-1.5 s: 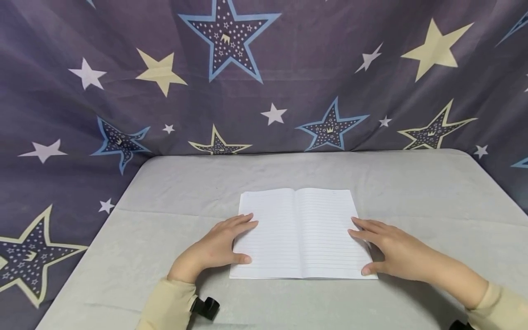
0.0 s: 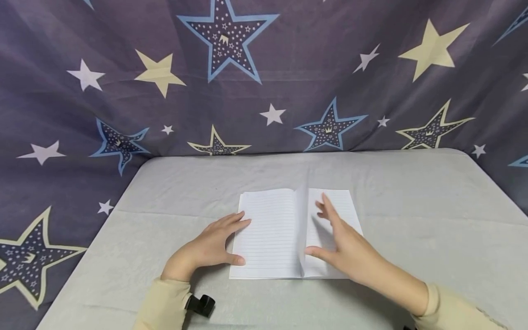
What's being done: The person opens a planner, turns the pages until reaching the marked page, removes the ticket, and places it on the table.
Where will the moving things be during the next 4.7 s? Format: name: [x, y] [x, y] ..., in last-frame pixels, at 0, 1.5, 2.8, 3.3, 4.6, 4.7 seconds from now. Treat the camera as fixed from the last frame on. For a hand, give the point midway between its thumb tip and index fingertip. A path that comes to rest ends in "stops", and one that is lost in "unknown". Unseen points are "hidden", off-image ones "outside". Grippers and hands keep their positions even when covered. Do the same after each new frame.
yellow paper ticket: hidden hidden [332, 225] [332, 225] [342, 225] [344, 224]
right hand: [308, 221] [340, 254] [314, 226] [283, 241] [336, 249] [343, 251]

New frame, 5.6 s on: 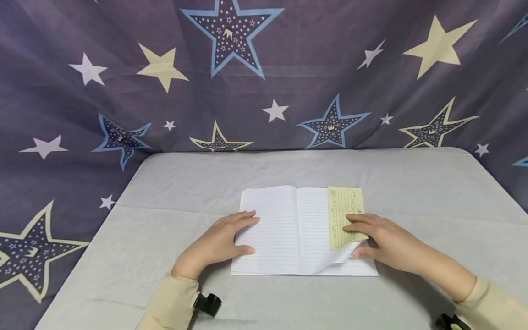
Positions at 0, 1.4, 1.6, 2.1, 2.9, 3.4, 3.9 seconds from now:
yellow paper ticket: [347, 218] [335, 208] [336, 208] [339, 212] [353, 209] [380, 190] [387, 194]
right hand: [340, 240] [337, 223] [341, 217] [343, 213] [359, 204] [388, 189] [396, 191]

